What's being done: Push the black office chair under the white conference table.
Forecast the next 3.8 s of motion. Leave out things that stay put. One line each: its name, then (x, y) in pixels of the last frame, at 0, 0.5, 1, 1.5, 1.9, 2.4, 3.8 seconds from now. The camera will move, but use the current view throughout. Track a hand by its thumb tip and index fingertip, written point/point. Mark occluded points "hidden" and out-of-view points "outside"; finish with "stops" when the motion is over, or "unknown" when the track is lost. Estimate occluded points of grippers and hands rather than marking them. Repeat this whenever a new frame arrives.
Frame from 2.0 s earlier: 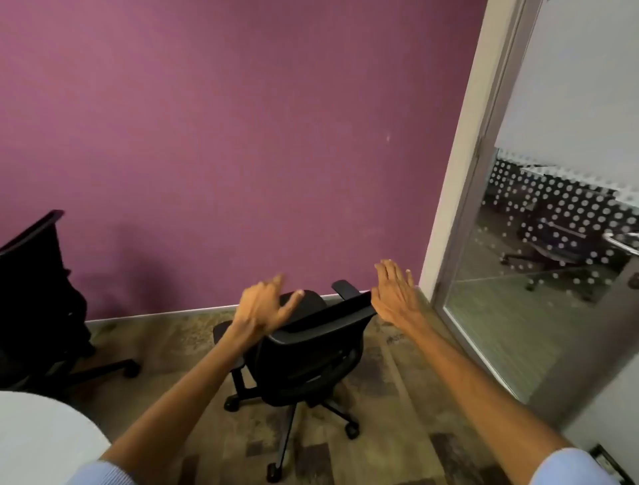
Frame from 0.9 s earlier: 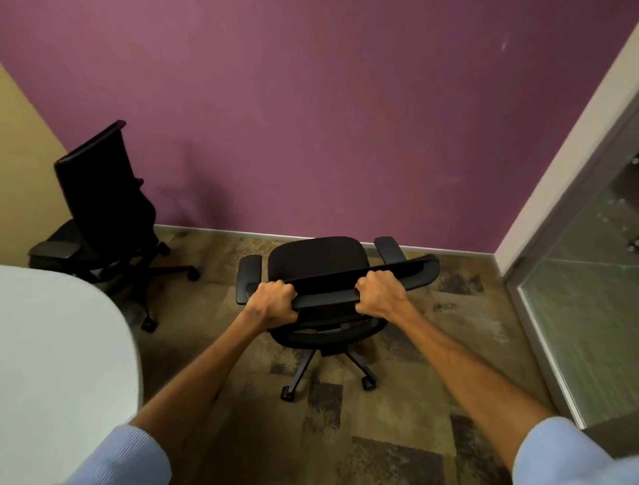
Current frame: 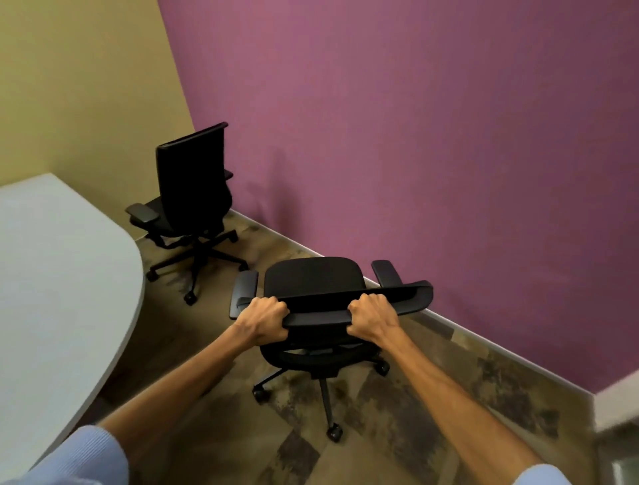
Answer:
black office chair: (319, 318) (328, 288) (310, 272) (290, 260) (273, 254) (255, 253) (173, 241)
left hand: (281, 328)/(275, 325) (304, 302)/(297, 302) (296, 287)/(293, 287) (292, 265)/(287, 265) (287, 256)/(284, 257) (273, 242)/(271, 241) (183, 213)/(177, 218)
right hand: (354, 326)/(360, 323) (358, 281)/(362, 274) (341, 257)/(341, 250) (320, 235)/(317, 230) (300, 223)/(299, 219) (275, 213)/(276, 209) (179, 192)/(180, 190)

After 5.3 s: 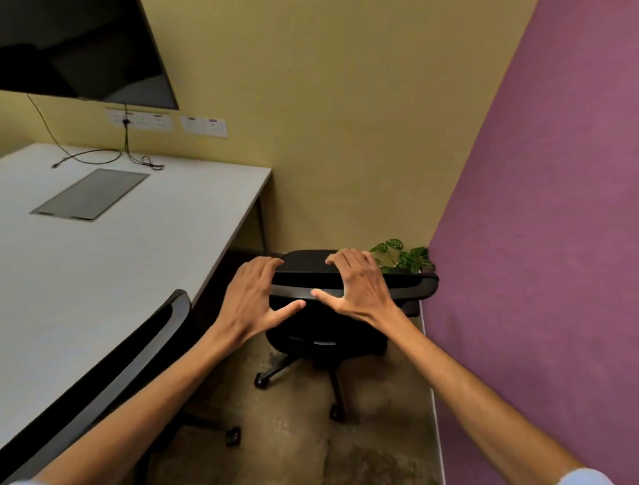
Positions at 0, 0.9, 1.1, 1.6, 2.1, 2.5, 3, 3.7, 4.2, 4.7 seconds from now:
black office chair: (329, 312) (327, 309) (325, 302) (309, 278) (296, 243) (299, 226) (297, 201) (271, 184) (276, 173) (268, 170)
left hand: (303, 300)/(281, 265) (282, 297)/(276, 294) (281, 292)/(275, 289) (281, 269)/(276, 270) (287, 233)/(280, 233) (293, 217)/(290, 217) (289, 199)/(286, 199) (264, 186)/(263, 186) (272, 179)/(260, 181) (278, 247)/(260, 267)
right hand: (314, 289)/(331, 265) (357, 298)/(359, 294) (356, 291)/(359, 292) (343, 256)/(348, 254) (329, 214)/(327, 210) (323, 194)/(322, 193) (308, 177)/(308, 175) (278, 166)/(279, 164) (277, 164)/(275, 164) (255, 216)/(241, 219)

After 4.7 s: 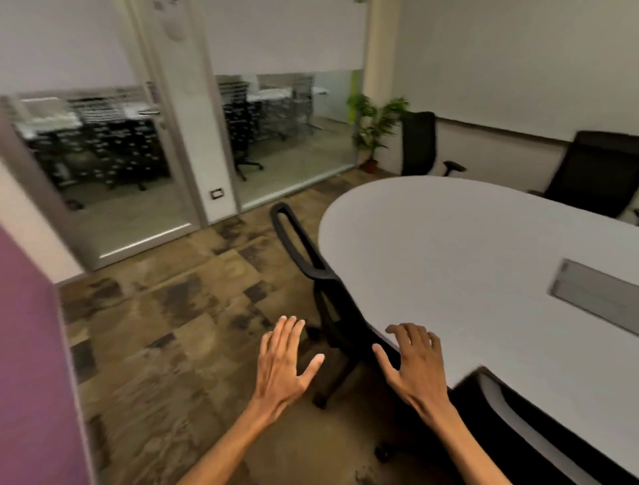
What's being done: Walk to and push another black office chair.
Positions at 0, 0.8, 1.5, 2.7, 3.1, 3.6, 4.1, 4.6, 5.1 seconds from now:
left hand: (320, 354)/(301, 321) (151, 212)/(124, 191) (177, 140)/(160, 126) (252, 100)/(247, 89) (283, 93)/(279, 84) (313, 90)/(310, 81) (339, 88)/(338, 81) (376, 86)/(378, 79) (399, 91)/(408, 85)
right hand: (378, 344)/(389, 335) (206, 195)/(224, 174) (218, 136)/(231, 124) (275, 103)/(287, 96) (303, 98)/(314, 91) (330, 95)/(340, 89) (354, 94)/(364, 89) (387, 93)/(397, 90) (398, 99)/(404, 96)

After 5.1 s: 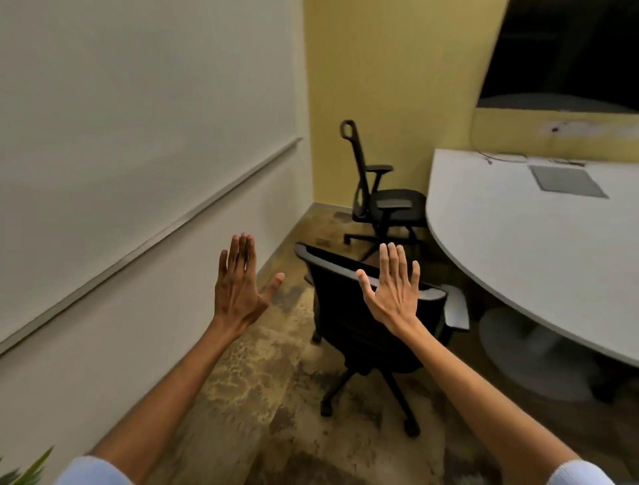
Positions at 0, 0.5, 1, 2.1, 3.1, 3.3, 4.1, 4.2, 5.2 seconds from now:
black office chair: (364, 320) (368, 312) (369, 320) (391, 285) (410, 262) (409, 257) (407, 249) (413, 246) (432, 237)
left hand: (280, 273)/(247, 238) (325, 285)/(317, 254) (318, 269)/(314, 267) (354, 209)/(346, 211) (394, 184)/(391, 189) (393, 182)/(392, 186) (390, 181)/(389, 185) (397, 179)/(397, 184) (405, 178)/(411, 172)
right hand: (362, 272)/(387, 244) (372, 283)/(396, 286) (390, 296)/(394, 299) (373, 242)/(374, 242) (399, 210)/(398, 212) (396, 205)/(399, 209) (389, 203)/(390, 205) (396, 202)/(396, 202) (417, 198)/(423, 200)

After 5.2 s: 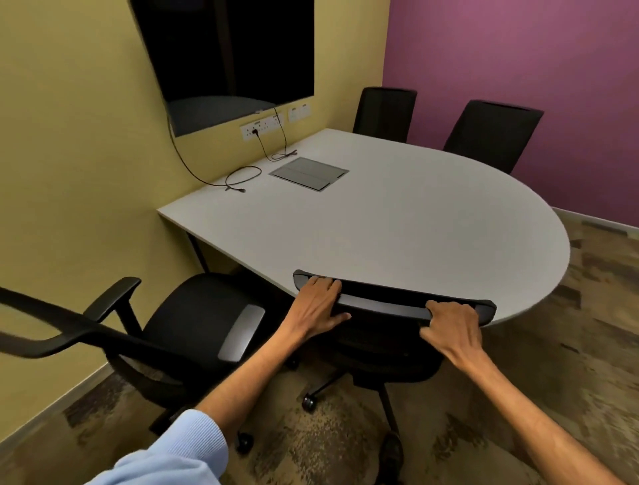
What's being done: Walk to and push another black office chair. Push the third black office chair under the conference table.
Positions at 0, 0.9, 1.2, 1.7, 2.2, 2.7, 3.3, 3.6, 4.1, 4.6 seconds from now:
black office chair: (384, 330) (329, 323) stops
black office chair: (170, 335) (170, 335) (170, 335) (170, 335) (165, 334) (176, 326) (202, 291) (208, 277) (220, 265) (227, 260)
left hand: (350, 314)/(335, 293) (29, 404)/outside outside outside outside outside (66, 235)/(71, 235) (95, 219)/(103, 217) (114, 206)/(124, 206) (123, 200)/(127, 201)
right hand: (428, 329)/(434, 323) (191, 336)/(215, 294) (13, 356)/(56, 310) outside (1, 349)/(15, 345) (24, 317)/(33, 314) (93, 253)/(94, 252) (111, 232)/(109, 229) (137, 219)/(136, 216) (147, 213)/(145, 211)

